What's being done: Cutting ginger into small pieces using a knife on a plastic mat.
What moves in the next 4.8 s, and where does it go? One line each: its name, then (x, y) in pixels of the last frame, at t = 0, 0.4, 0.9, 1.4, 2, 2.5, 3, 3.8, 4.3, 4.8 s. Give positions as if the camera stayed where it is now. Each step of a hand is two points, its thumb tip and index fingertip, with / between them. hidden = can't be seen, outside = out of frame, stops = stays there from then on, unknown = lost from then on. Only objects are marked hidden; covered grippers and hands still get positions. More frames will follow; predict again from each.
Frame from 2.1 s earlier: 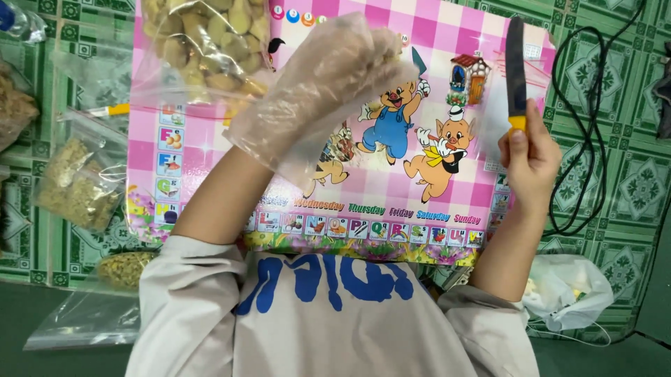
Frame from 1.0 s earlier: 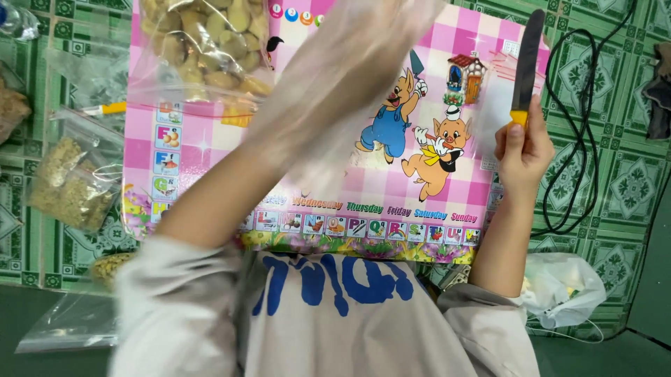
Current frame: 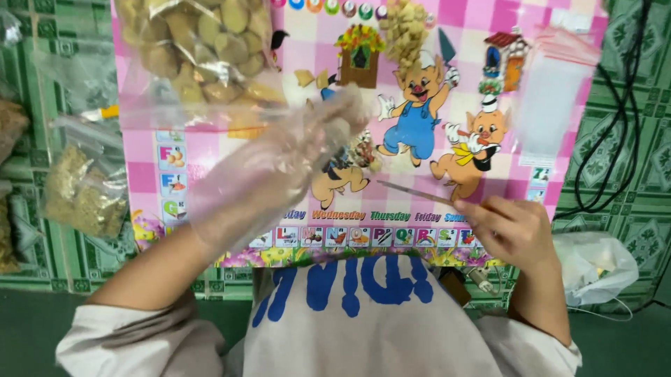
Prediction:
knife with yellow handle: (446, 201) (432, 188) (428, 196) (423, 193) (417, 190) stops
small bunch of cut ginger pieces: (364, 155) (365, 160) (366, 167) hidden hidden hidden hidden hidden hidden (365, 178)
left hand: (292, 121)/(355, 94) (370, 198)/(398, 154) (365, 181)/(382, 148) (371, 169)/(376, 155) (373, 165)/(375, 140) (369, 166)/(376, 137) (380, 172)/(384, 136) (357, 205)/(385, 156) (358, 206)/(383, 145) (355, 205)/(382, 147)
right hand: (478, 216)/(460, 202) (465, 201)/(445, 188) (456, 207)/(439, 197) (442, 194)/(430, 189) (437, 191)/(426, 187) (439, 190)/(426, 185) (442, 189)/(424, 183) (447, 195)/(428, 190) stops

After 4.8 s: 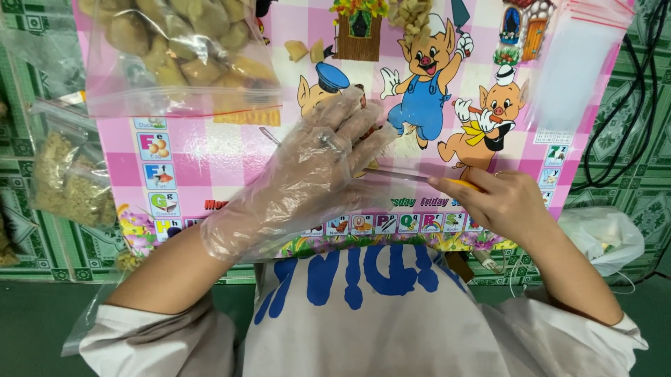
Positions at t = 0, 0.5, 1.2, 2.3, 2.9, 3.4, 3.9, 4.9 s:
knife with yellow handle: (423, 176) (425, 173) (432, 175) (430, 173) (443, 172) (441, 159) (448, 168) (448, 176)
left hand: (359, 195)/(389, 130) (368, 194)/(392, 140) (372, 189)/(389, 128) (379, 167)/(384, 148) (372, 191)/(396, 130) (378, 189)/(393, 128) (392, 153)/(390, 132) (386, 173)/(394, 127)
right hand: (459, 182)/(436, 173) (457, 182)/(431, 168) (471, 181)/(448, 175) (465, 182)/(437, 166) (491, 179)/(462, 166) (483, 167)/(457, 157) (487, 186)/(456, 162) (504, 192)/(461, 160)

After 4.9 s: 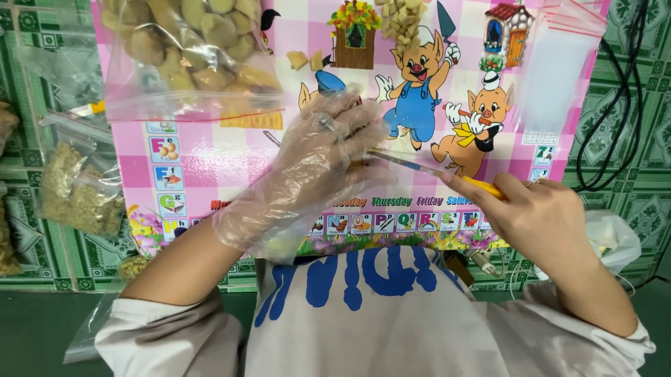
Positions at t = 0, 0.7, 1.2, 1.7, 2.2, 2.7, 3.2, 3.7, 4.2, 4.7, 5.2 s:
knife with yellow handle: (438, 174) (489, 164) (510, 81) (514, 82) (539, 66) (536, 66) (532, 61) (531, 61) (520, 64) (522, 58) (518, 62)
left hand: (379, 171)/(385, 128) (381, 164)/(387, 142) (453, 74)/(394, 86) (423, 96)/(400, 94) (464, 31)/outside (494, 6)/outside (425, 175)/(406, 110) (469, 50)/outside (460, 21)/outside (451, 53)/(407, 19) (414, 151)/(413, 84)
right hand: (491, 187)/(450, 158) (528, 176)/(506, 154) (544, 123)/(541, 91) (541, 121)/(542, 89) (557, 111)/(564, 77) (552, 110)/(560, 76) (550, 109)/(559, 74) (545, 106)/(554, 73) (538, 106)/(546, 74) stops

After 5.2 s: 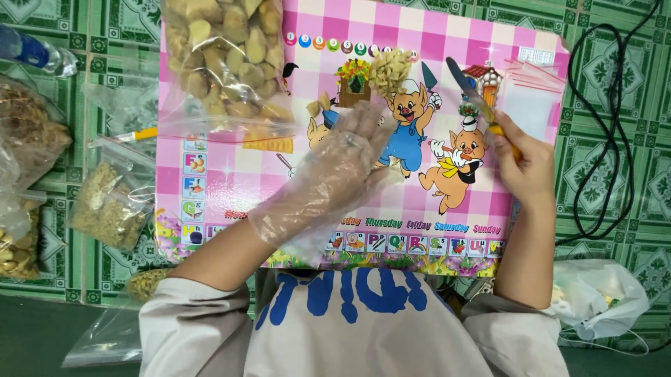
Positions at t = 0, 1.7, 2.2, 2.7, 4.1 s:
knife with yellow handle: (480, 107) (482, 108) (488, 110) (432, 211) (399, 220)
ginger slice: (319, 102) (319, 102) hidden hidden (368, 185)
left hand: (391, 168)/(390, 117) (315, 108)/(333, 99) (381, 168)/(396, 151) (356, 180)/(377, 146) (369, 216)/(365, 167)
right hand: (499, 140)/(500, 114) (500, 139)/(504, 114) (504, 143)/(503, 132) (458, 228)/(461, 219) (424, 257)/(405, 226)

